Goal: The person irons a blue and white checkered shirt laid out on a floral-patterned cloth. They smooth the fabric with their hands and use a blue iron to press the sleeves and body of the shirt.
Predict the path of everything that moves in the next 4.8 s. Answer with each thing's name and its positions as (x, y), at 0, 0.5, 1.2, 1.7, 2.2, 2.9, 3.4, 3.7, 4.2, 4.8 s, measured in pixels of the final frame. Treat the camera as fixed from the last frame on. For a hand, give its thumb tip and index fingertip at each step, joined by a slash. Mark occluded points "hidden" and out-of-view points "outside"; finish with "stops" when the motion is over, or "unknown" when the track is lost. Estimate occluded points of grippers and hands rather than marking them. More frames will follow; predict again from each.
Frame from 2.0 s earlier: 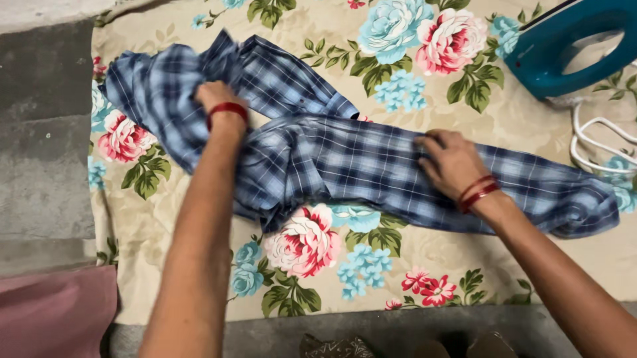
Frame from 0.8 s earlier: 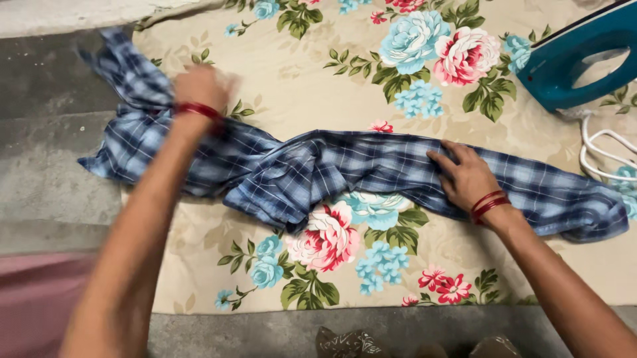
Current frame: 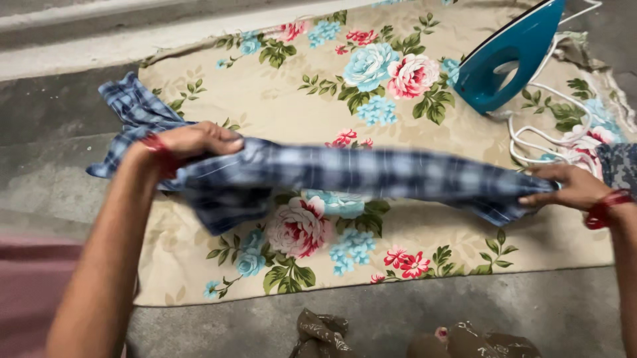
blue checkered shirt: (269, 167) (294, 164) (274, 151) (292, 148) (292, 150) (282, 151) stops
blue corded iron: (506, 60) (506, 60) (506, 60) (506, 60) (506, 60) (506, 60) (506, 60) (493, 40) (389, 161) (335, 122)
left hand: (241, 142)/(242, 144) (288, 115)/(278, 114) (333, 125)/(319, 94) (351, 177)/(339, 141) (352, 188)/(338, 140) (342, 157)/(326, 126) (344, 159)/(329, 126) (344, 160)/(328, 128) (322, 149)/(308, 122) (316, 146)/(297, 120)
right hand: (527, 206)/(526, 184) (539, 202)/(542, 185) (552, 163)/(562, 146) (504, 197)/(509, 171) (546, 209)/(540, 188) (451, 154)/(460, 132) (505, 87)/(535, 76) (501, 17)/(523, 11) (363, 152)/(381, 145) (320, 105)/(336, 101)

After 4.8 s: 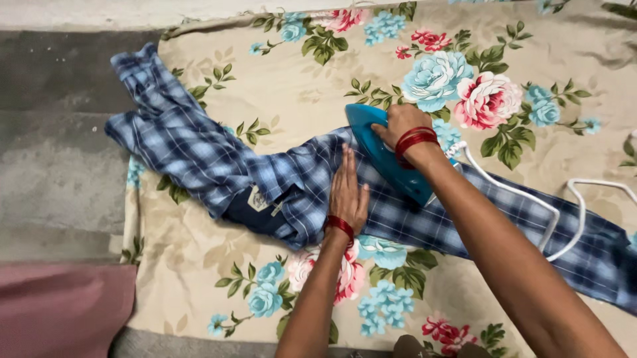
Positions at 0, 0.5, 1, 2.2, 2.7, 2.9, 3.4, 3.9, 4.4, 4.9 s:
blue corded iron: (390, 154) (394, 193) (394, 212) (425, 154) (467, 174) (474, 187) (506, 178) (542, 218) (567, 257) (571, 234)
left hand: (365, 183)/(347, 149) (359, 178)/(341, 144) (344, 177)/(332, 144) (364, 178)/(359, 149) (365, 179)/(359, 150) (368, 179)/(356, 149) (386, 191)/(355, 165) (422, 219)/(419, 180) stops
right hand: (374, 128)/(393, 125) (374, 156)/(396, 162) (378, 177)/(395, 183) (413, 120)/(436, 122) (462, 136)/(482, 143) (469, 149)/(489, 157) (511, 142)/(528, 147) (550, 177)/(572, 190) (580, 214)/(602, 228) (581, 195)/(605, 211)

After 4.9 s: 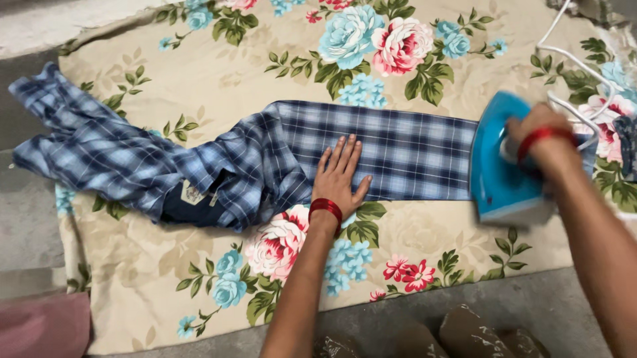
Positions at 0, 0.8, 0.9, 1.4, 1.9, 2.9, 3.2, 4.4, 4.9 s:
blue corded iron: (508, 159) (451, 196) (447, 190) (423, 181) (381, 122) (340, 171) (311, 129) (313, 136) (394, 147)
left hand: (368, 177)/(357, 141) (366, 178)/(355, 142) (366, 179)/(354, 142) (329, 190)/(323, 156) (317, 195)/(311, 162) (299, 189)/(285, 158) stops
right hand: (508, 121)/(532, 131) (441, 155)/(462, 163) (434, 150)/(456, 158) (403, 141)/(425, 143) (361, 92)/(382, 92) (315, 141)/(336, 140) (285, 97)/(301, 92) (290, 103)/(303, 102) (380, 112)/(400, 114)

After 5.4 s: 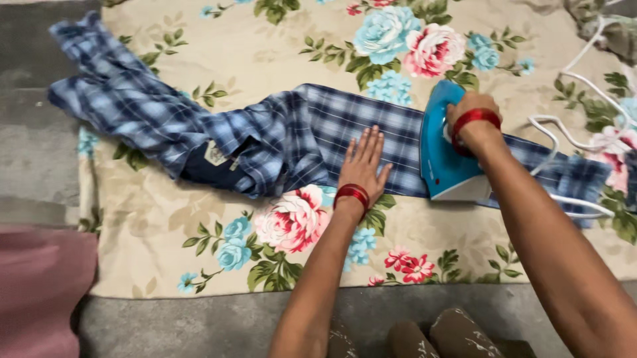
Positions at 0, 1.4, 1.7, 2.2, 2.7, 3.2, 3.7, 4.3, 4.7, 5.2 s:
blue corded iron: (451, 144) (555, 216) (574, 204) (590, 215) (595, 222) (602, 221) (583, 232) (501, 169) (487, 154) (453, 184)
left hand: (391, 166)/(379, 134) (446, 179)/(437, 145) (450, 179)/(443, 143) (460, 187)/(442, 148) (476, 184)/(447, 143) (472, 185)/(445, 144) (461, 195)/(457, 155) (450, 190)/(448, 154) (444, 188)/(441, 154) (386, 180)/(374, 150)
right hand: (449, 109)/(467, 114) (555, 177)/(577, 190) (578, 164)/(599, 178) (598, 176)/(622, 188) (603, 181)/(630, 194) (616, 187)/(636, 201) (584, 196)/(612, 210) (499, 133)/(508, 142) (481, 121)/(490, 129) (440, 149)/(453, 151)

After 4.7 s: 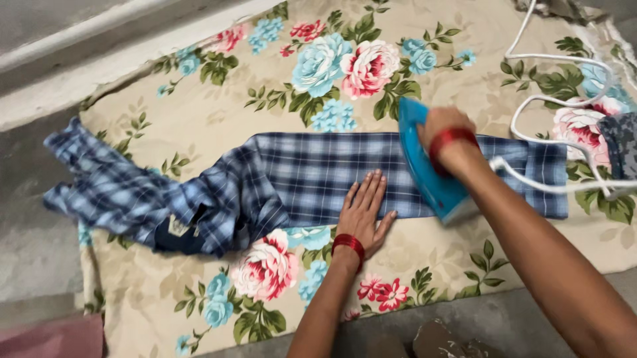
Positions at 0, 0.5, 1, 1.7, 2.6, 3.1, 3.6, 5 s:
blue corded iron: (435, 161) (381, 218) (325, 230) (280, 219) (296, 258) (398, 288) (471, 1) (491, 104)
left hand: (392, 212)/(380, 176) (328, 218)/(309, 190) (298, 208)/(278, 188) (285, 212)/(268, 190) (272, 221)/(253, 201) (271, 213)/(269, 196) (380, 133)/(380, 118) (198, 195)/(195, 200)
right hand: (418, 129)/(433, 133) (377, 171)/(395, 169) (339, 181)/(359, 179) (298, 181)/(317, 176) (305, 202)/(320, 194) (390, 229)/(395, 205) (478, 23)/outside (260, 197)/(259, 176)

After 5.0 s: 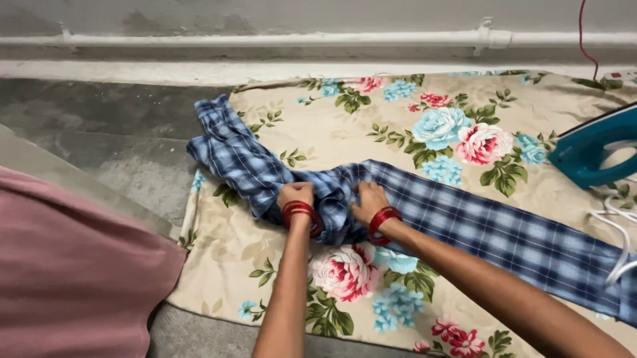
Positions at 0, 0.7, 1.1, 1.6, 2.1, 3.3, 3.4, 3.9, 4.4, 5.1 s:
blue checkered shirt: (336, 201) (337, 201) (348, 209) (402, 161) (423, 97) (431, 128) (429, 127) (442, 115) (423, 134) (408, 85)
left hand: (311, 180)/(303, 185) (318, 179)/(311, 158) (349, 169)/(346, 160) (307, 111)/(311, 106) outside outside outside (458, 111)/(428, 104) outside outside
right hand: (352, 205)/(357, 188) (341, 201)/(350, 174) (368, 165)/(362, 155) (494, 52)/(477, 35) outside outside outside outside (459, 75)/(504, 56) outside

